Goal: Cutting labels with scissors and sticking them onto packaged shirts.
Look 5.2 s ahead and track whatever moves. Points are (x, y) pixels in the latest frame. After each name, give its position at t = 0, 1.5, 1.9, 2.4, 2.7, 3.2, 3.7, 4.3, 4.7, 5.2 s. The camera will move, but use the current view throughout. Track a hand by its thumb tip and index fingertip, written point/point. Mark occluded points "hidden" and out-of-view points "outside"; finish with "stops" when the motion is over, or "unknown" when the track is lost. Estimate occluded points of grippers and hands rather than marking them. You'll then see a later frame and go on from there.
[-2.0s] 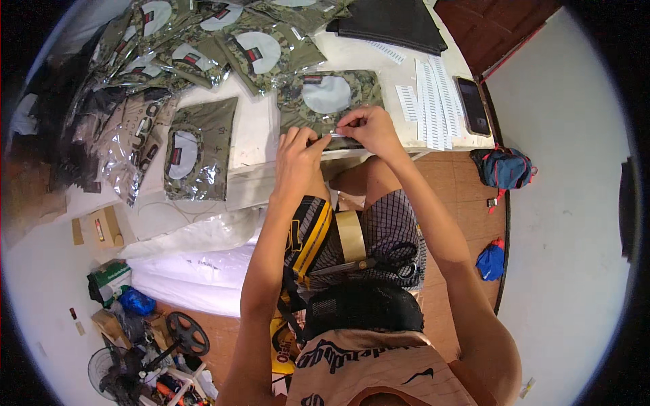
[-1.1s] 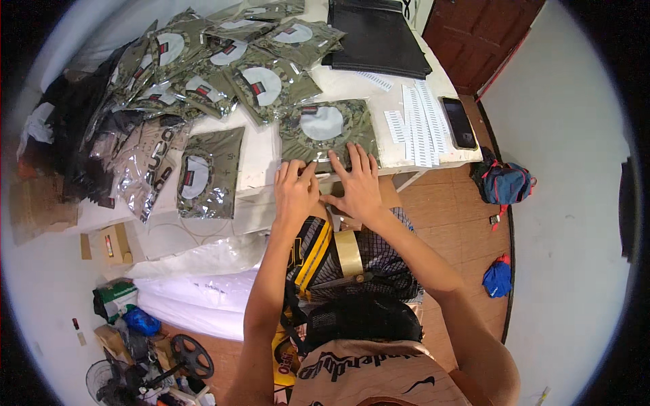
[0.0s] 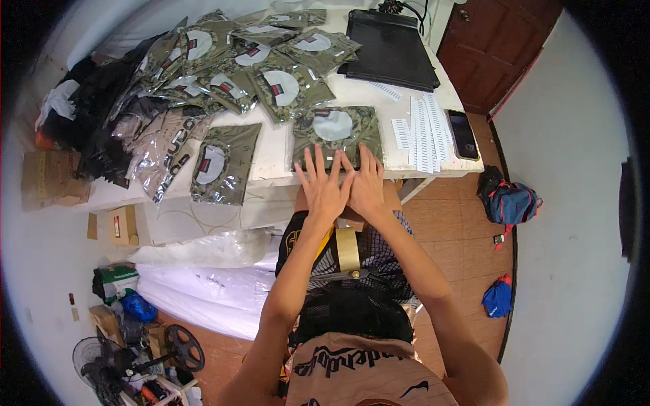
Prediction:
bagged olive camouflage shirt: (336, 137) (335, 140) (197, 48) stops
bagged olive printed shirt: (224, 163) (224, 163) (224, 163) (239, 135) (330, 112) (343, 141) (336, 136) (326, 136) stops
short white label sheet: (401, 133) (401, 133) (401, 133) (401, 133) (401, 133) (401, 133) (401, 133) (401, 133) (388, 143) (372, 214)
left hand: (347, 171)/(334, 150) (311, 128)/(306, 122) (263, 122)/(235, 106) (227, 148)/(230, 146) (327, 147)/(333, 139) (343, 132)/(339, 113) (335, 128)/(314, 110) (285, 142)/(279, 128) (284, 147)/(273, 139) (376, 213)/(379, 217)
right hand: (342, 185)/(344, 149) (342, 231)/(345, 207) (382, 230)/(388, 215) (389, 235)/(395, 226) (385, 234)/(390, 226) (346, 130)/(348, 113) (340, 128)/(350, 106) (344, 148)/(360, 128) (382, 177)/(389, 160) (393, 234)/(394, 228)

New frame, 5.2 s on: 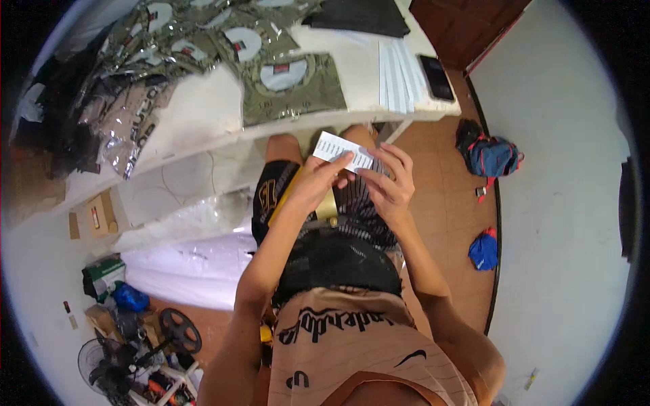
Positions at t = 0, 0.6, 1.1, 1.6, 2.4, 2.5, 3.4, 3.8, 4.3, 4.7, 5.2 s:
short white label sheet: (342, 152) (300, 164) (227, 170) (252, 160) (271, 166) (271, 166) (276, 167) (276, 166) (276, 132) (276, 93) (341, 85)
large black-handled scissors: hidden (340, 221) (368, 212) (348, 207) (345, 204) (345, 203) (347, 202) (347, 200) (342, 207) (352, 197) (361, 191)
left hand: (347, 153)/(352, 158) (310, 164)/(318, 162) (261, 168)/(265, 159) (283, 156)/(283, 143) (300, 163)/(297, 147) (301, 163)/(298, 146) (303, 164)/(300, 147) (302, 164)/(300, 149) (287, 134)/(291, 125) (284, 87)/(285, 87) (350, 87)/(351, 93)
right hand: (368, 174)/(368, 167) (383, 232)/(368, 216) (375, 247)/(382, 236) (358, 270)/(359, 250) (348, 269)/(361, 250) (347, 268)/(362, 251) (342, 263)/(365, 253) (342, 260)/(366, 253) (345, 252)/(365, 254) (351, 241)/(367, 247) (358, 239)/(370, 242)

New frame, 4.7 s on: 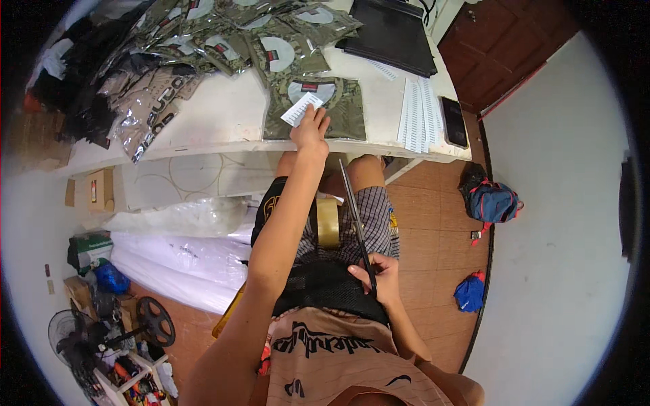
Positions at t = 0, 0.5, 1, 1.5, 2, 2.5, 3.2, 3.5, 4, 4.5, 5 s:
short white label sheet: (302, 109) (366, 113) (403, 109) stops
large black-handled scissors: (359, 225) (367, 221) (394, 176) (387, 100) (394, 116) (386, 245) (394, 261) (390, 254) (379, 230) (377, 225) (373, 246)
left hand: (311, 104)/(311, 104) (374, 117)/(373, 123) (346, 147)/(347, 150) (312, 191)/(312, 190) (322, 223)/(316, 226) (325, 224)/(325, 233) (322, 233)/(329, 242) (321, 233)/(327, 243) (323, 235)/(327, 243) (322, 235)/(327, 242) (305, 233)/(311, 240)
right hand: (349, 266)/(364, 275) (357, 265)/(367, 270) (380, 207)/(387, 219) (379, 119)/(390, 119) (390, 141)/(401, 138) (406, 265)/(401, 269) (424, 277)/(418, 277) (420, 266)/(416, 268) (411, 232)/(415, 235) (410, 230)/(413, 226) (396, 264)/(399, 252)

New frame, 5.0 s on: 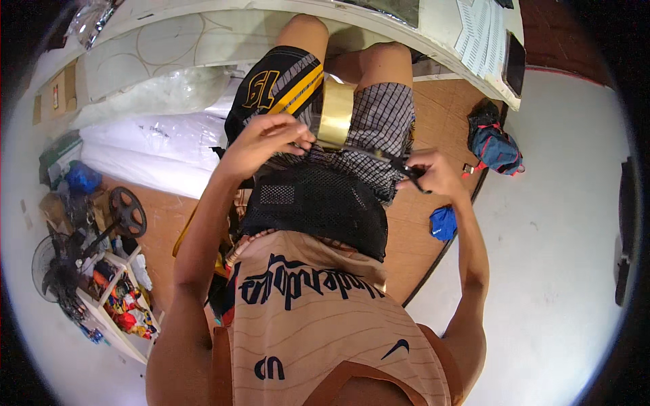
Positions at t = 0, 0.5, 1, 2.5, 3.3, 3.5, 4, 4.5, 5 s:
large black-handled scissors: (378, 155) (358, 161) stops
piece of clear tape: (310, 130) (334, 79) (353, 139) outside outside outside outside outside outside
left hand: (300, 125)/(306, 135) (321, 83)/(305, 69) (336, 133)/(294, 89) outside outside outside outside outside outside
right hand: (401, 187)/(408, 173) (388, 168)/(388, 154) (376, 129)/(365, 138) outside outside outside outside outside outside

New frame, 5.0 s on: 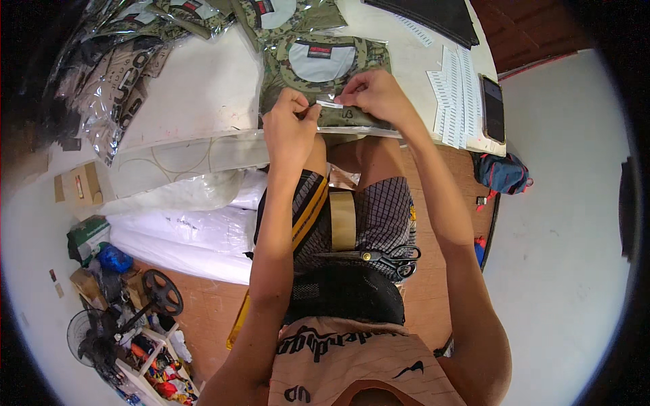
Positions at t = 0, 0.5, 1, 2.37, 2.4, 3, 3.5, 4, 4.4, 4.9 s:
bagged olive printed shirt: (327, 83) (327, 83) (324, 82) (312, 114) (318, 119) outside outside outside (200, 62) (271, 122)
left hand: (317, 107)/(303, 105) (316, 113)/(303, 110) (313, 110)/(311, 92) (309, 148)/(302, 139) (305, 147)/(302, 139) unknown
right hand: (339, 102)/(347, 93) (329, 139)/(339, 103) (327, 143)/(326, 99) (329, 173)/(324, 155) (324, 186)/(320, 170) (326, 234)/(331, 217) (348, 216)/(354, 202) (342, 138)/(348, 122) (338, 133)/(345, 117) (357, 67)/(344, 68)

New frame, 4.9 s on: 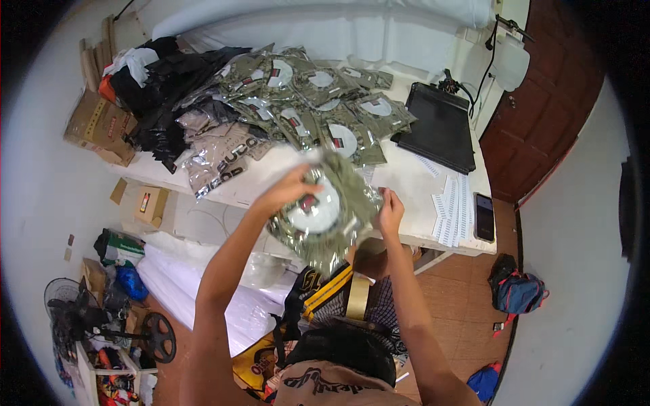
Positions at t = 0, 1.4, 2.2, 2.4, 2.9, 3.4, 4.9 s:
large black-handled scissors: hidden (377, 307) (453, 203) (452, 205) (457, 214) stops
left hand: (320, 187)/(315, 169) (326, 197)/(311, 180) (345, 194)/(329, 179) (346, 194)/(330, 180) (347, 195)/(330, 180) (358, 178)/(355, 152) (428, 184)/(428, 168)
right hand: (385, 189)/(377, 190) (373, 315)/(379, 305) (453, 196)/(457, 200) (451, 199)/(456, 202) (440, 176)/(446, 168) (412, 156)/(411, 138) (447, 152)/(447, 137)

